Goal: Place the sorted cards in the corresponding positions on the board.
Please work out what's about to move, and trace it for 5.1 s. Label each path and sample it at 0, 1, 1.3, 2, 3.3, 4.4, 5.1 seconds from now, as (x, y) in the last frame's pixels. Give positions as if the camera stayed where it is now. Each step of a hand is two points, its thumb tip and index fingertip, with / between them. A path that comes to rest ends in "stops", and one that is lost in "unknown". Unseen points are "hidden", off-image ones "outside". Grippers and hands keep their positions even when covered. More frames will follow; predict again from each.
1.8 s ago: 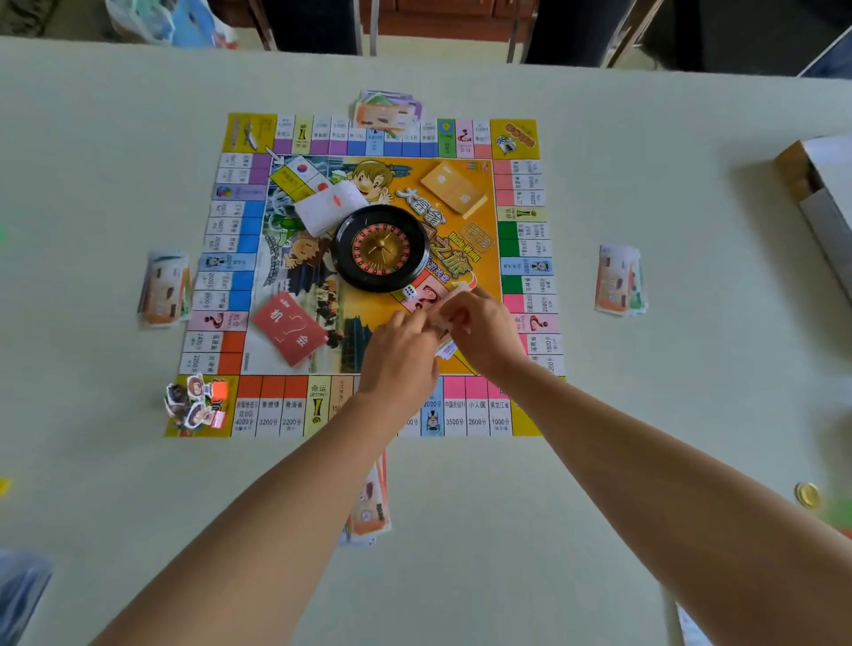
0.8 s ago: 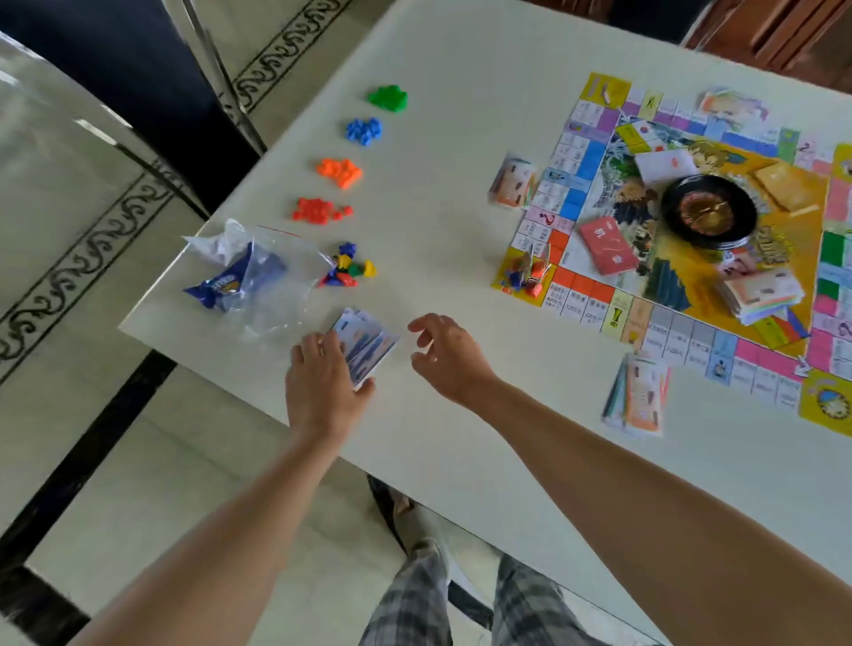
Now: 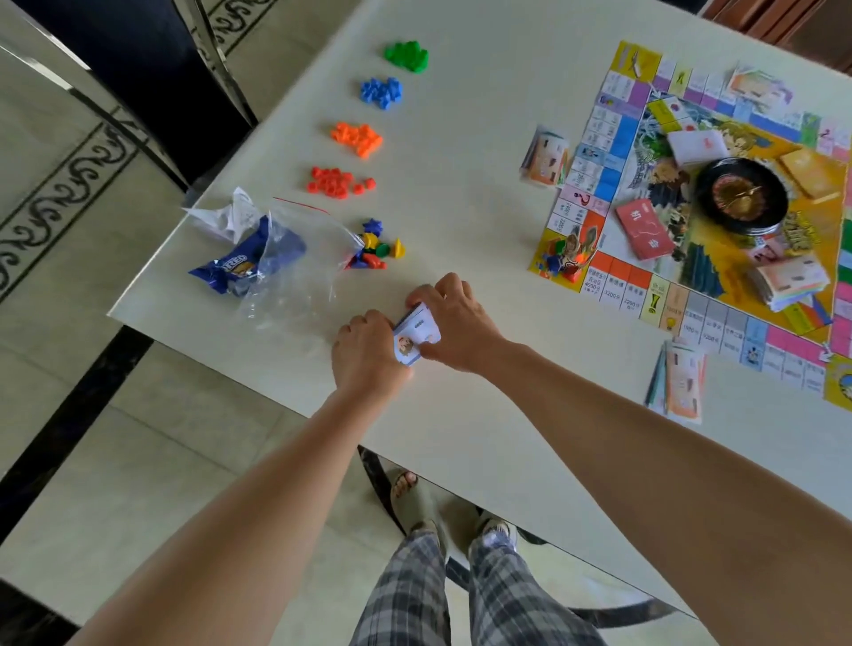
stack of blue play money: (414, 333) (447, 338) (450, 345) (553, 349) (745, 322) outside (710, 90)
left hand: (406, 360)/(382, 332) (423, 360)/(429, 342) (431, 353)/(432, 346) (586, 361)/(592, 357) (802, 317)/(795, 320) outside (745, 86)/(763, 90)
right hand: (419, 344)/(410, 300) (458, 343)/(454, 331) (464, 348)/(458, 342) (581, 346)/(579, 349) (815, 322)/(819, 328) outside (813, 102)/(816, 97)

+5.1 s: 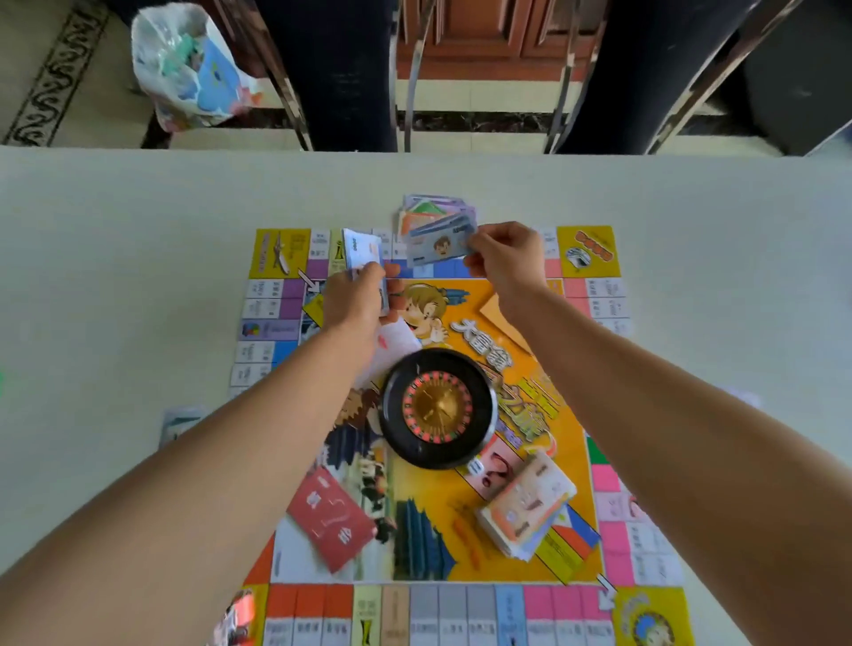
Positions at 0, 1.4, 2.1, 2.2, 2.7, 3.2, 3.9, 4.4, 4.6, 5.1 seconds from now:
stack of blue play money: (365, 264) (352, 236) (98, 424) (49, 461) (73, 498) (207, 504) (550, 502) (540, 509) (526, 516) (506, 529)
blue play banknotes: (442, 241) (424, 222) stops
blue play banknotes: hidden hidden (193, 402) (167, 436) (189, 462) stops
left hand: (379, 272)/(398, 272) (369, 239)/(368, 240) (117, 423)/(138, 426) (73, 459)/(92, 458) (82, 510)/(122, 503) (211, 502)/(215, 493) (507, 541)/(492, 523) (526, 541)/(529, 495) (522, 547)/(535, 503) outside/(455, 622)
right hand: (475, 244)/(473, 242) (447, 203)/(455, 192) (224, 363)/(222, 365) (192, 397)/(193, 403) (95, 430)/(138, 409) (230, 449)/(243, 494) (576, 469)/(562, 465) (550, 474)/(548, 444) (536, 495)/(518, 491) (501, 534)/(483, 525)

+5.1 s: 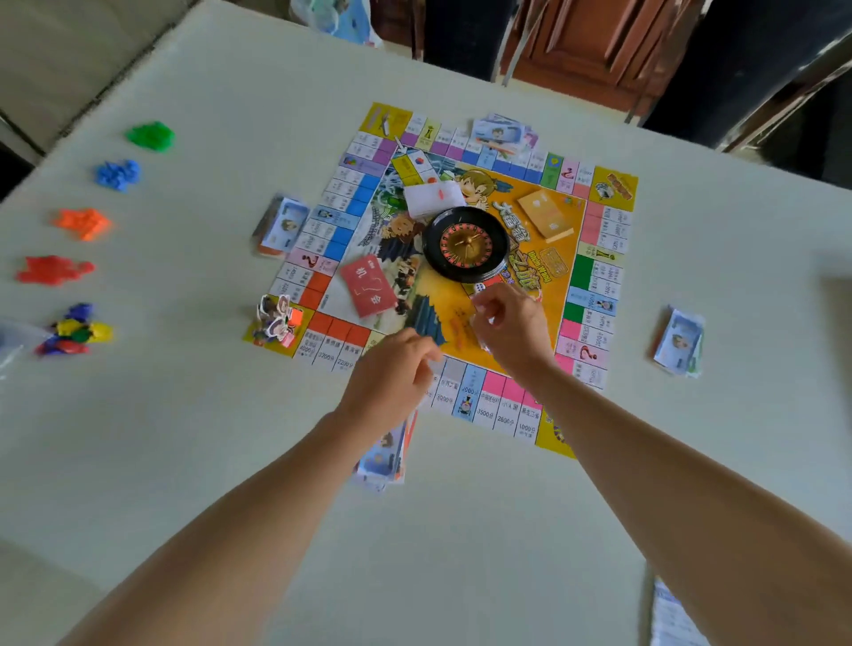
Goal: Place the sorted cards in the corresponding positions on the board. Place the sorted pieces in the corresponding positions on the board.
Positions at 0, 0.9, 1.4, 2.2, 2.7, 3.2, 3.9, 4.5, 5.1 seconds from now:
pile of red house pieces: (52, 270) (54, 271) (55, 271) (114, 270) (227, 268) stops
pile of orange house pieces: (83, 222) (83, 222) (83, 222) (83, 222) (83, 222) (83, 222) (82, 223) (122, 238) (157, 317)
left hand: (425, 357)/(437, 350) outside/(7, 270) (43, 291)/(48, 254) (101, 267)/(108, 262) (218, 264)/(223, 260) (216, 275)/(225, 247) (77, 238)/(89, 206) (117, 240)/(126, 231) (148, 310)/(165, 297)
right hand: (485, 317)/(475, 307) (122, 319)/(123, 296) (69, 291)/(74, 243) (107, 275)/(119, 261) (217, 264)/(235, 260) (212, 279)/(235, 247) (85, 246)/(95, 198) (118, 250)/(136, 231) (144, 325)/(180, 311)

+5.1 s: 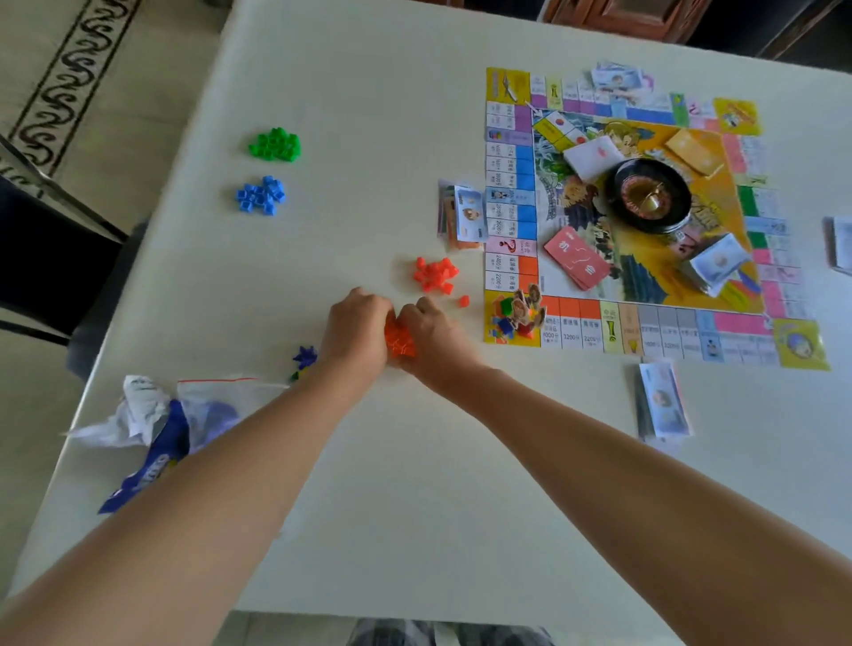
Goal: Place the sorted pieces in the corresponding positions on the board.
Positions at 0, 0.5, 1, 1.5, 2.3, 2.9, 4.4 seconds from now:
pile of orange house pieces: (398, 340) (498, 410) (594, 395) (589, 401) stops
left hand: (383, 336)/(389, 318) (483, 406)/(489, 389) (592, 405)/(589, 373) (577, 408)/(575, 381) (249, 248)/(233, 196) (255, 203)/(255, 190) (275, 183)/(243, 205)
right hand: (385, 353)/(405, 329) (495, 426)/(500, 395) (600, 414)/(601, 375) (616, 425)/(604, 412) (300, 245)/(304, 198) (271, 209)/(272, 189) (272, 212)/(305, 228)

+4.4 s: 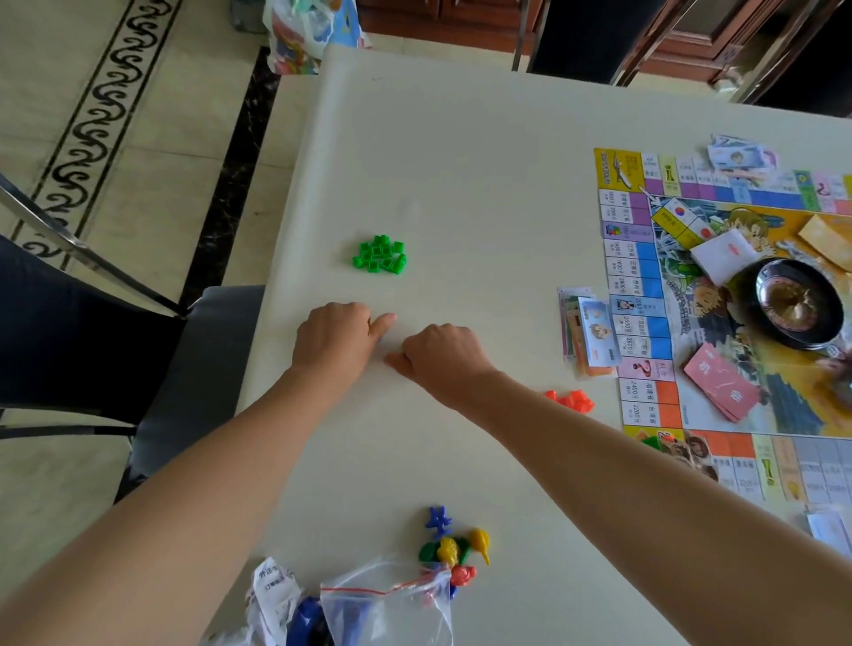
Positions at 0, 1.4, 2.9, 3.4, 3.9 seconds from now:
pile of blue house pieces: hidden (820, 251) (796, 147) (800, 150) (792, 156)
left hand: (389, 308)/(356, 335) (771, 237)/(788, 240) (790, 141)/(791, 130) (795, 148)/(803, 125) (771, 159)/(785, 126)
right hand: (390, 345)/(417, 352) (830, 231)/(801, 240) (803, 146)/(793, 135) (812, 151)/(811, 130) (799, 176)/(821, 131)

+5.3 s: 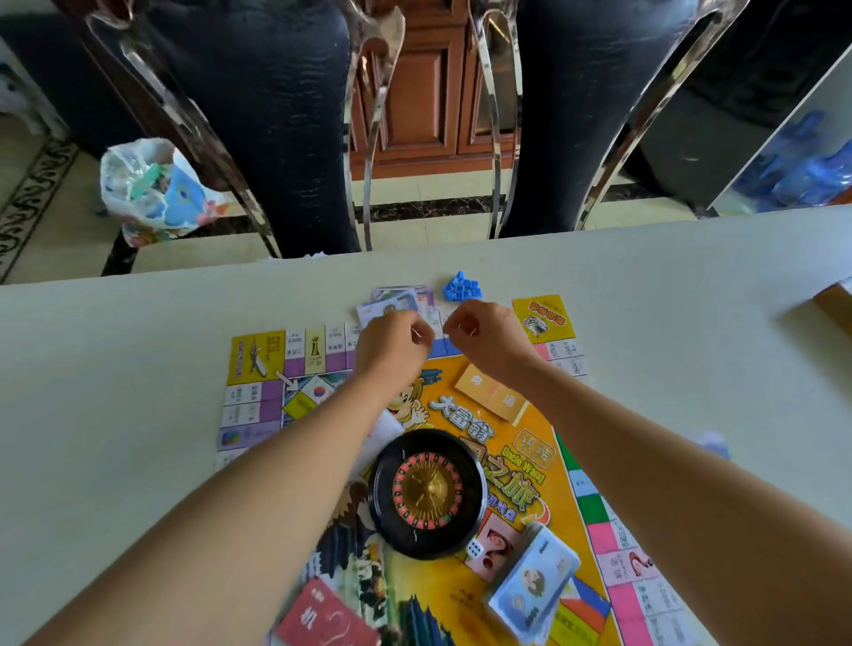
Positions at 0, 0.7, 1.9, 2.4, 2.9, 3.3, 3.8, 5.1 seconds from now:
left hand: (422, 334)/(429, 334) outside outside outside outside outside outside outside
right hand: (455, 325)/(450, 329) outside/(4, 645) outside outside outside outside outside outside

